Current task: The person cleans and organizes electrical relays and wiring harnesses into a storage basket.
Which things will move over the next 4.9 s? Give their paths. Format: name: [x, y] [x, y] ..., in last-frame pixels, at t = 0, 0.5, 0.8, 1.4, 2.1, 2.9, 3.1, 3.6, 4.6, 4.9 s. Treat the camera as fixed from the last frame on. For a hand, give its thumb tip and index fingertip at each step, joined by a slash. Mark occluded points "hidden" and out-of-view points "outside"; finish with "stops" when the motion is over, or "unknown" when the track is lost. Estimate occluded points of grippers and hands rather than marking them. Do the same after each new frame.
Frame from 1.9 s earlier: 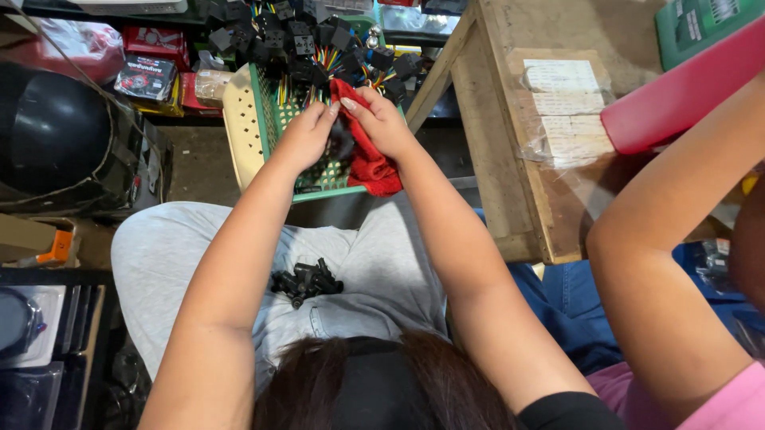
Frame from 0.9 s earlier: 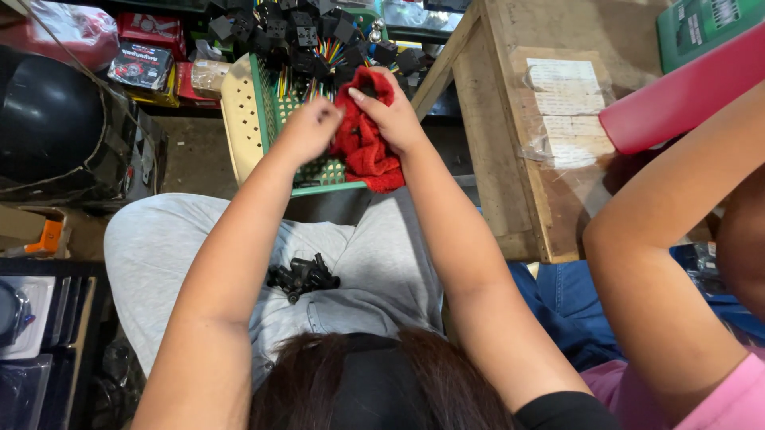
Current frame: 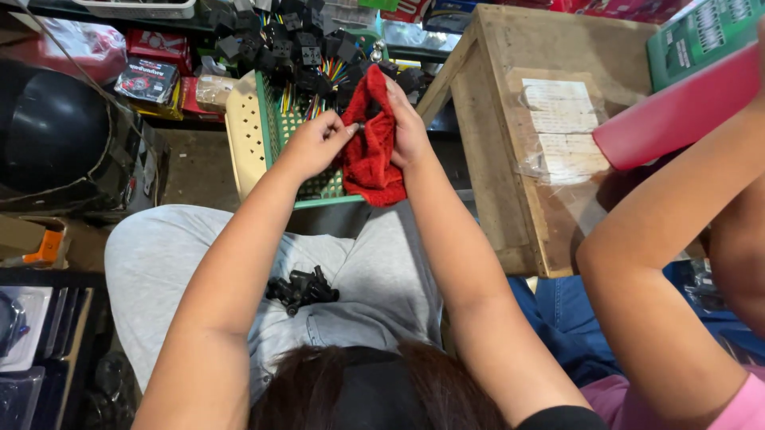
red cloth: [372, 143] [372, 145] [371, 146] [369, 146] [370, 148] [369, 149] [368, 148] [366, 156] stops
bunch of small black cylindrical connectors: [357, 124] [353, 130] [352, 131] [349, 135] [355, 129] [356, 130] [357, 123] [340, 120] [331, 128] [335, 127]
left hand: [354, 131]/[341, 138] [354, 133]/[339, 142] [353, 133]/[338, 142] [353, 138]/[347, 152] [357, 134]/[343, 148] [357, 142]/[339, 153] [358, 131]/[330, 144] [335, 100]/[319, 124] [325, 96]/[315, 123] [330, 101]/[317, 127]
right hand: [391, 91]/[376, 73] [379, 93]/[367, 82] [377, 94]/[366, 83] [374, 97]/[364, 85] [376, 98]/[363, 86] [371, 97]/[359, 90] [372, 99]/[362, 87] [362, 103]/[349, 100] [342, 125]/[338, 110] [349, 114]/[340, 110]

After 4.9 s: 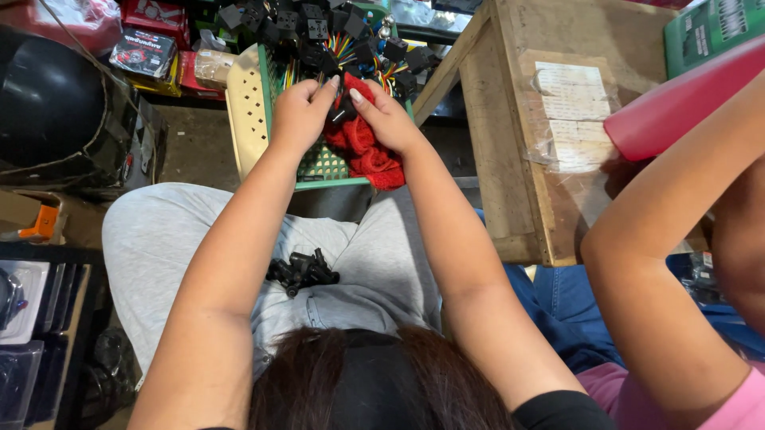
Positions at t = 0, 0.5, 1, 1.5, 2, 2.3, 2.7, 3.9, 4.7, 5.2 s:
left hand: [335, 82]/[320, 109] [338, 86]/[325, 112] [340, 89]/[325, 114] [341, 91]/[325, 116] [341, 91]/[325, 116] [342, 92]/[324, 118] [341, 92]/[323, 119] [338, 87]/[326, 118] [342, 88]/[335, 119] [348, 98]/[334, 127]
right hand: [354, 96]/[345, 92] [357, 90]/[347, 85] [354, 94]/[346, 89] [353, 96]/[346, 90] [350, 99]/[344, 89] [350, 100]/[345, 92] [350, 99]/[344, 92] [356, 93]/[353, 80] [372, 85]/[357, 72] [362, 91]/[354, 79]

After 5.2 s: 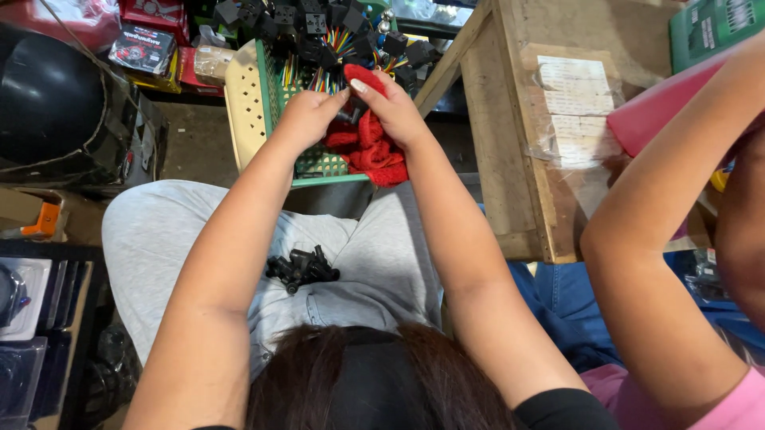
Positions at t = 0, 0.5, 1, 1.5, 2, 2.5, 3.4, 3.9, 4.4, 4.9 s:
red cloth: [372, 137] [368, 137] [368, 139] [368, 140] [368, 140] [368, 139] [370, 146] [363, 157] [397, 167] [415, 157]
bunch of small black cylindrical connectors: [349, 111] [346, 111] [345, 110] [345, 113] [343, 114] [343, 113] [317, 134] [308, 260] [310, 260] hidden
left hand: [346, 93]/[333, 122] [344, 94]/[335, 122] [342, 98]/[333, 115] [341, 100]/[335, 116] [340, 100]/[333, 115] [341, 94]/[332, 117] [301, 103]/[309, 124] [305, 274]/[294, 264] [316, 255]/[303, 245] [364, 177]/[352, 178]
right hand: [361, 85]/[353, 74] [358, 83]/[352, 76] [350, 91]/[349, 80] [350, 92]/[348, 83] [349, 93]/[348, 84] [356, 85]/[348, 81] [364, 83]/[352, 97] [354, 88]/[349, 104] [372, 97]/[373, 127] [401, 80]/[377, 100]

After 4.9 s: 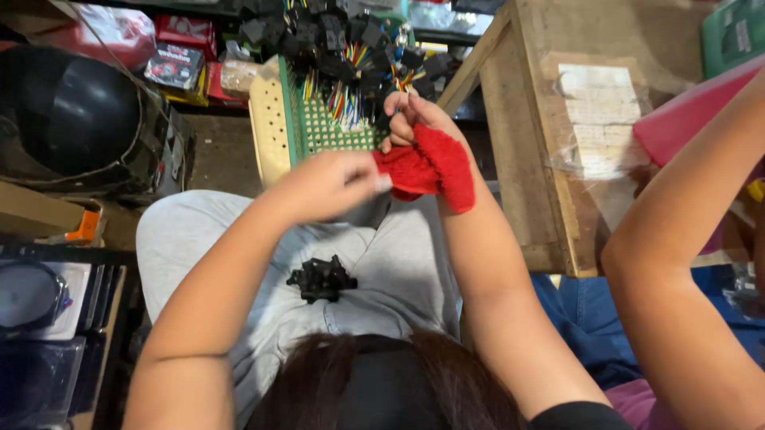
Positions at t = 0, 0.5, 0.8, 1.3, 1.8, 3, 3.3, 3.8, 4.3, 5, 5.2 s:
red cloth: [428, 166] [402, 175] [400, 175] [387, 171] [388, 171] [389, 168] [388, 171] [420, 140] [414, 151] [413, 143] [469, 84]
left hand: [377, 186]/[367, 187] [337, 174]/[335, 166] [341, 162]/[337, 160] [360, 119]/[349, 121] [341, 173]/[339, 167] [343, 153]/[345, 139] [347, 133]/[349, 125] [382, 184]/[385, 162] [371, 157]/[370, 129] [385, 172]/[380, 169] [356, 138]/[364, 129]
right hand: [414, 92]/[391, 112] [379, 110]/[370, 123] [379, 109]/[370, 120] [379, 104]/[371, 114] [377, 105]/[370, 116] [381, 102]/[376, 120] [375, 120]/[381, 130] [479, 76]/[454, 82] [465, 78]/[440, 89] [443, 63]/[430, 77] [557, 6]/[516, 9]

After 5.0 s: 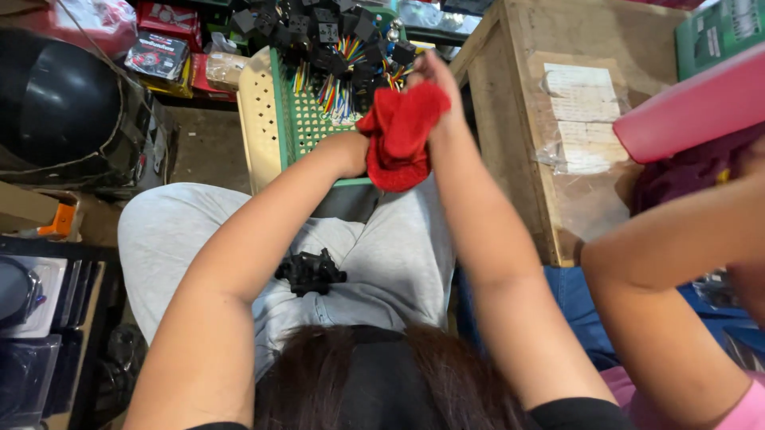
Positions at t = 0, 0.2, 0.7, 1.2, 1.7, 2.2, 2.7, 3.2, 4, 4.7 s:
red cloth: [400, 131] [458, 74] [458, 91] [439, 120] [404, 168] [425, 143] [431, 145] [439, 149] stops
handful of small black cylindrical connectors: hidden hidden hidden [361, 130] [348, 104] [341, 105] [341, 104] [344, 98] [332, 104] [327, 106]
left hand: [372, 161]/[368, 159] [344, 126]/[352, 117] [364, 151]/[368, 122] [360, 152]/[364, 124] [348, 109]/[347, 104] [341, 84]/[350, 82] [342, 89]/[349, 84] [342, 84]/[350, 79] [333, 90]/[339, 86] [331, 89]/[337, 86]
right hand: [432, 52]/[419, 65] outside [550, 16]/[523, 27] [460, 32]/[435, 59] [365, 150]/[363, 141] [346, 170]/[343, 154] [352, 170]/[350, 163] [346, 167]/[332, 160] [328, 171]/[312, 147] [332, 152]/[328, 139]

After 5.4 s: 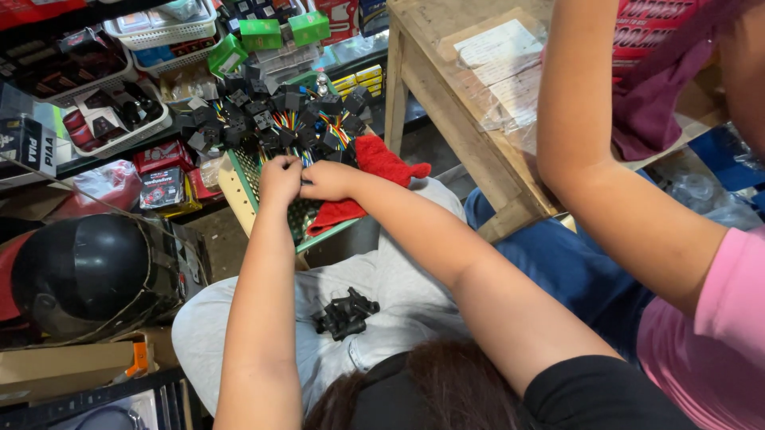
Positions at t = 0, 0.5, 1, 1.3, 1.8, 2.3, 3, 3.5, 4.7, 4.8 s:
red cloth: [378, 167] [347, 182] [344, 180] [343, 182] [350, 182] stops
handful of small black cylindrical connectors: [298, 176] [304, 146] [306, 138] [303, 150] [289, 147] [288, 147] [292, 159] [293, 173] [282, 149] [282, 150]
left hand: [295, 159]/[294, 159] [296, 137]/[299, 150] [297, 134]/[302, 146] [302, 138]/[303, 143] [283, 133]/[282, 135] [282, 133]/[282, 139] [283, 138]/[289, 155] [290, 146]/[288, 169] [267, 132]/[274, 156] [266, 132]/[273, 156]
right hand: [299, 195]/[306, 187] [316, 114]/[312, 154] [315, 116]/[294, 125] [309, 120]/[288, 129] [295, 141]/[285, 131] [295, 141]/[286, 142] [299, 149]/[299, 165] [292, 172]/[299, 184] [299, 207]/[298, 193] [305, 214]/[297, 181]

